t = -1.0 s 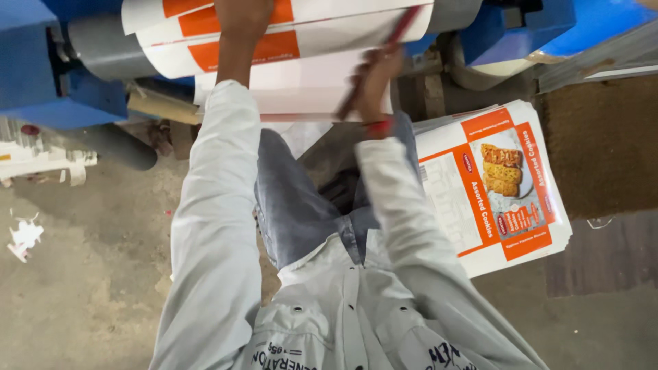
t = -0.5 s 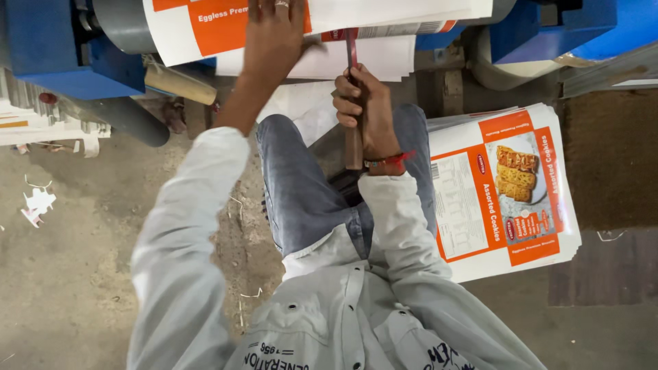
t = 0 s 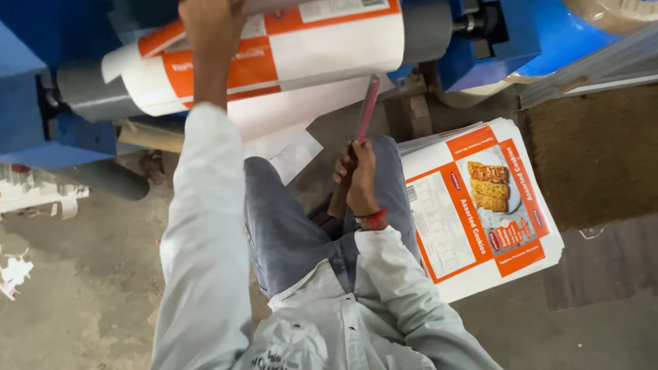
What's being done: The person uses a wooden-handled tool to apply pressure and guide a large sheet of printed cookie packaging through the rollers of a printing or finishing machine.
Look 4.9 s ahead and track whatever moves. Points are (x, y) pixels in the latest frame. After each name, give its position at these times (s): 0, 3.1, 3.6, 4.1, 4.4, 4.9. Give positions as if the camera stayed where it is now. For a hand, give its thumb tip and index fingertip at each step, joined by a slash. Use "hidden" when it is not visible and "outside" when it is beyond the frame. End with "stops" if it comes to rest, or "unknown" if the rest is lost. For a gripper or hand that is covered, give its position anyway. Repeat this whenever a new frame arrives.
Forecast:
red blade tool with wooden handle: (358, 144) (364, 103) (287, 125) (323, 117) (375, 107) (276, 130)
bunch of printed cookie packaging sheets: (262, 36) (252, 72) (253, 65) (254, 58) (254, 55) (253, 62)
left hand: (243, 10)/(233, 1) (228, 49)/(227, 47) unknown
right hand: (356, 142)/(352, 145) (370, 78)/(366, 83) (295, 102)/(293, 103) (320, 118)/(320, 126) (370, 106)/(367, 112) (278, 112)/(283, 105)

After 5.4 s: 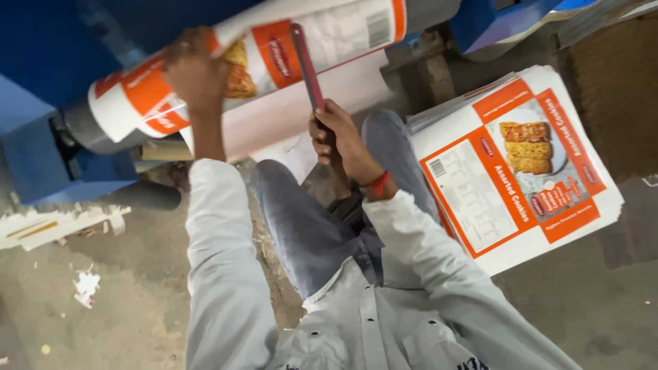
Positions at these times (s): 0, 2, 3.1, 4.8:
red blade tool with wooden handle: (319, 108) (431, 61) (379, 98) (423, 98)
right hand: (320, 110)/(321, 118) (425, 64)/(421, 70) (382, 97)/(378, 103) (423, 92)/(417, 99)

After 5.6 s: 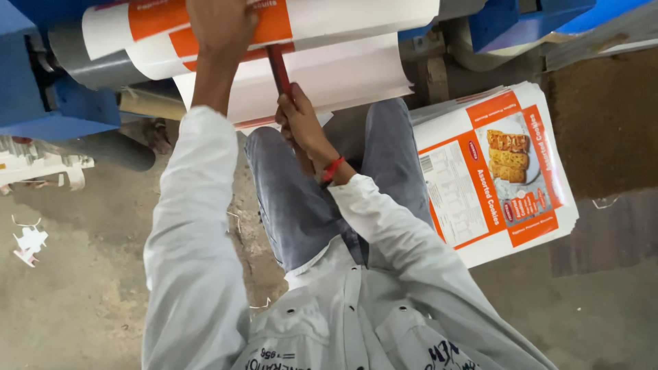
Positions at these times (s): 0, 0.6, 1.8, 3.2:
red blade tool with wooden handle: (290, 106) (372, 238) (386, 241) (386, 241)
bunch of printed cookie packaging sheets: (262, 23) (267, 44) (362, 66) (254, 124)
left hand: (239, 8)/(239, 5) (241, 67)/(244, 35) (196, 98)/(198, 93) (138, 194)/(147, 180)
right hand: (292, 90)/(290, 94) (382, 230)/(376, 225) (477, 132)/(475, 108) (306, 264)/(301, 259)

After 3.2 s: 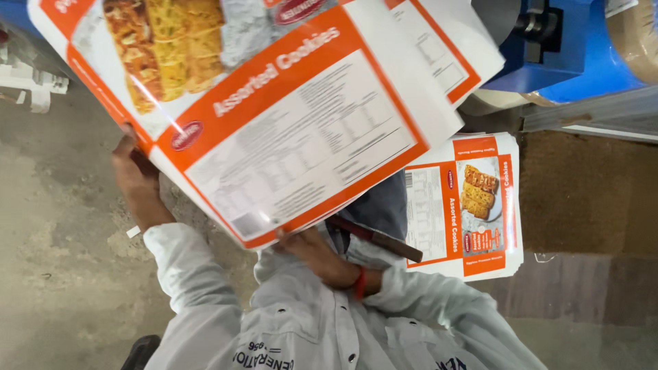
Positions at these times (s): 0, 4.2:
bunch of printed cookie packaging sheets: (267, 92) (349, 72)
left hand: (128, 127)/(140, 117) (133, 11)/outside
right hand: (284, 235)/(280, 231) (525, 112)/(538, 106)

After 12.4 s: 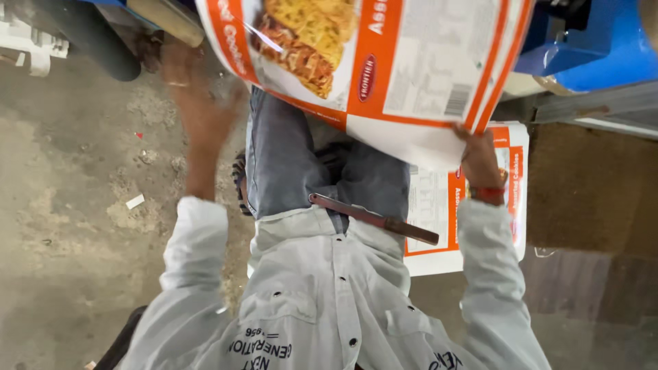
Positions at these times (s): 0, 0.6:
bunch of printed cookie packaging sheets: (370, 62) (339, 59)
left hand: (255, 97)/(221, 58) (263, 70)/(248, 50)
right hand: (451, 128)/(450, 119) (326, 146)/(326, 131)

